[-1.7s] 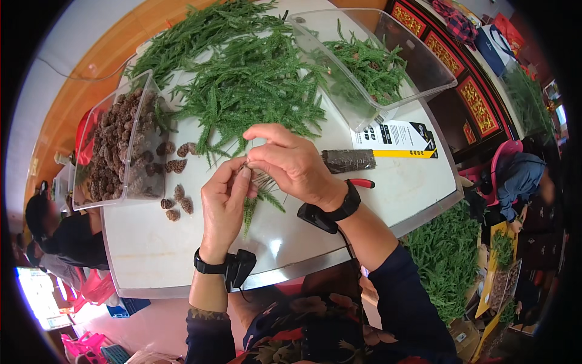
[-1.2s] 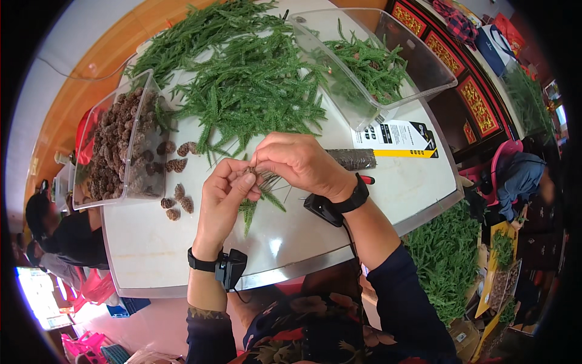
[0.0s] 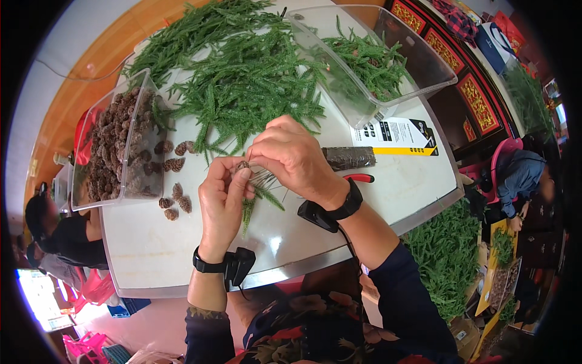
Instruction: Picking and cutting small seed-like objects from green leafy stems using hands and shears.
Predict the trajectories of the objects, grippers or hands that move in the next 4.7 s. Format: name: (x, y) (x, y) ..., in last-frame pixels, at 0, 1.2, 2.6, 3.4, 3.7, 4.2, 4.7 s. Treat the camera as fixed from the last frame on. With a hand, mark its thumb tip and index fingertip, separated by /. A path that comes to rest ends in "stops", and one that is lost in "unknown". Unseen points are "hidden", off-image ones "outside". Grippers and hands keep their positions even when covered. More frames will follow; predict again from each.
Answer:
small brown pine cone with wire: (242, 167) hidden (256, 170) (243, 169) (239, 171) (265, 157) (325, 153)
left hand: (245, 170)/(246, 163) (254, 171)/(253, 162) (259, 177)/(244, 152) (250, 174)/(218, 146) (245, 179)/(218, 149) (195, 165)/(186, 154) (279, 223)/(277, 215)
right hand: (254, 158)/(257, 152) (262, 166)/(265, 168) (265, 165)/(266, 162) (249, 160)/(244, 159) (243, 163)/(240, 160) (271, 137)/(262, 142) (334, 133)/(322, 138)

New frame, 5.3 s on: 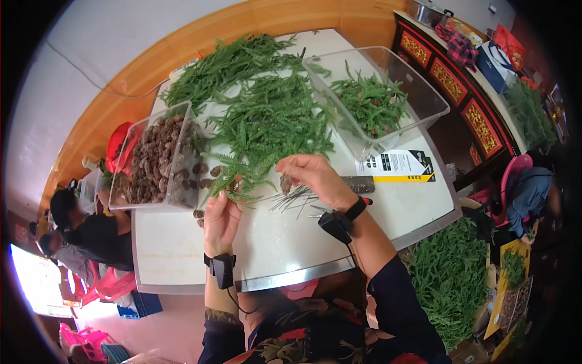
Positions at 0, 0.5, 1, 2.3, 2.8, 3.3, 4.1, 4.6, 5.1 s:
small brown pine cone with wire: (286, 183) (261, 166) (247, 173) (191, 295) (205, 310) (218, 323) (218, 312) (229, 322) (228, 309)
green fir sprig: (240, 183) (249, 163) (249, 167) (206, 232) (217, 250) (209, 254) (233, 266) (245, 296) (229, 266)
left hand: (236, 193)/(231, 182) (240, 168)/(239, 160) (233, 175)/(230, 159) (169, 271)/(163, 255) (180, 295)/(182, 288) (179, 302)/(170, 285) (188, 308)/(186, 286) (196, 314)/(197, 309) (192, 291)/(192, 286)
right hand: (287, 166)/(279, 171) (260, 154)/(256, 158) (250, 166)/(248, 164) (193, 292)/(191, 291) (212, 315)/(212, 313) (219, 323)/(220, 322) (215, 305)/(217, 302) (219, 309)/(215, 310) (217, 320)/(216, 315)

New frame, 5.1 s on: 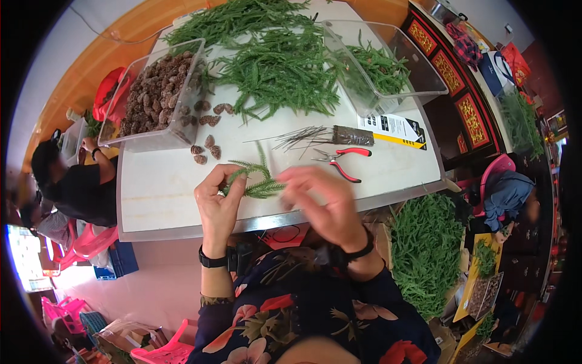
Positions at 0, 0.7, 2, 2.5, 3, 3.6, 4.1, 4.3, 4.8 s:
small brown pine cone with wire: (283, 197) (280, 178) hidden hidden hidden hidden hidden hidden hidden
green fir sprig: (253, 180) (274, 168) (276, 178) (280, 176) (278, 190) (282, 175) (285, 176) stops
left hand: (240, 177)/(239, 171) (266, 181)/(266, 171) (273, 190)/(267, 182) (267, 185)/(267, 180) (267, 181)/(267, 180) (274, 180)/(275, 176) (272, 181)/(273, 180) (276, 181)/(278, 179) (275, 188)/(277, 182)
right hand: (292, 191)/(287, 188) (285, 168)/(284, 168) (288, 184)/(292, 184) (292, 178)/(295, 178) (290, 182)/(290, 177) (294, 185)/(298, 186) (292, 187)/(298, 187) (293, 185)/(298, 185) (292, 187)/(295, 183)

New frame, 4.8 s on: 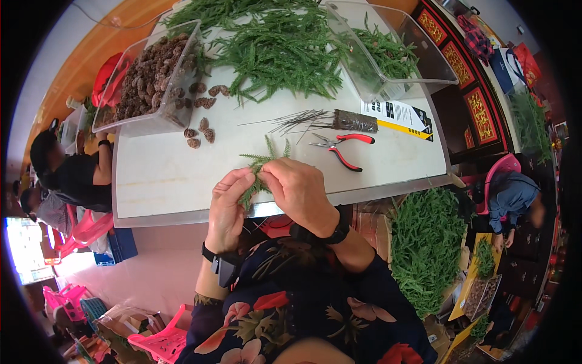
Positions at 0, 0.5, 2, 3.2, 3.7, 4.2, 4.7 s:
small brown pine cone with wire: hidden (250, 179) (217, 192) (221, 207) (224, 210) (232, 199) (236, 193)
green fir sprig: (261, 167) (257, 170) (214, 171) (232, 202) (235, 208) (241, 190) (253, 187)
left hand: (247, 176)/(251, 170) (239, 174)/(244, 168) (208, 180)/(206, 176) (220, 188)/(219, 188) (229, 194)/(228, 190) (229, 182)/(227, 181) (236, 171)/(241, 174)
right hand: (266, 176)/(269, 172) (261, 187)/(259, 175) (220, 196)/(217, 183) (226, 185)/(220, 181) (231, 189)/(231, 185) (261, 175)/(267, 164) (351, 171)/(353, 133)

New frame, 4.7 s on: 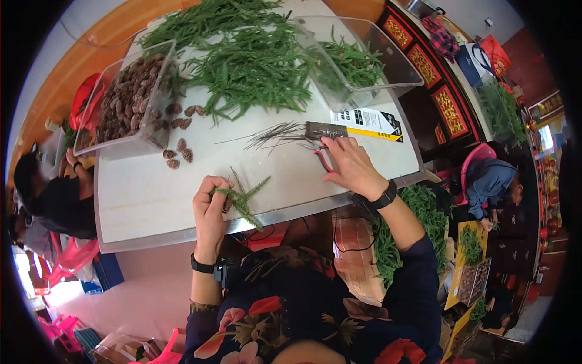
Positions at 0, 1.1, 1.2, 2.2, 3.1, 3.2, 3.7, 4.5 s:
small brown pine cone with wire: (226, 205) (219, 221) (223, 226) (225, 239) (229, 235) (233, 237) (233, 231) (233, 222)
green fir sprig: (241, 198) (237, 223) (243, 230) (239, 246) (243, 236) (244, 246) (235, 251) (242, 226)
red-handled pliers: (324, 157) (290, 189) (269, 203) (253, 219) (277, 209) (276, 214) (266, 229) (273, 210)
left hand: (225, 185)/(229, 187) (222, 196)/(227, 202) (229, 199)/(233, 206) (232, 216)/(235, 224) (237, 208)/(241, 212) (241, 212)/(244, 216) (235, 222)/(242, 235) (232, 204)/(234, 207)
right hand: (327, 176)/(326, 142) (306, 192)/(303, 172) (290, 194)/(283, 177) (273, 200)/(261, 191) (285, 193)/(273, 179) (281, 193)/(269, 180) (274, 192)/(261, 187) (283, 197)/(278, 188)

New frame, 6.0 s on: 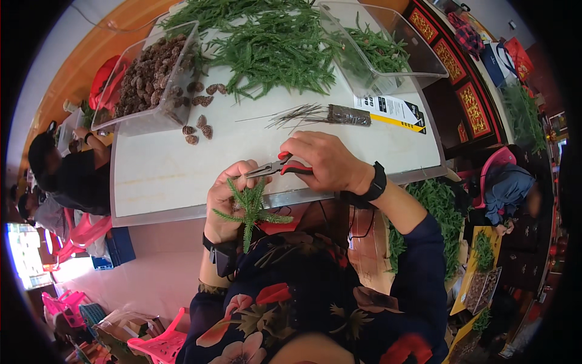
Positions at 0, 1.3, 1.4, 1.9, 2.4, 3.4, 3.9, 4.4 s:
small brown pine cone with wire: (240, 204) hidden hidden (226, 194) (214, 197) (223, 193) (228, 191) (233, 179)
green fir sprig: (251, 209) (237, 208) (236, 208) (233, 197) (225, 200) (228, 214) (239, 191) (243, 182)
red-handled pliers: (282, 167) (273, 161) (272, 162) (269, 160) (256, 162) (261, 163) (267, 154) (271, 157)
left hand: (244, 175)/(247, 187) (237, 172)/(240, 187) (239, 177)/(240, 193) (235, 168)/(235, 175) (219, 167)/(221, 169) (232, 181)/(230, 195) (230, 163)/(235, 167) (230, 161)/(235, 161)
right hand: (291, 170)/(289, 157) (280, 162)/(272, 143) (281, 158)/(273, 144) (281, 170)/(280, 155) (265, 172)/(264, 152) (276, 155)/(263, 146) (279, 167)/(280, 155) (275, 172)/(283, 157)

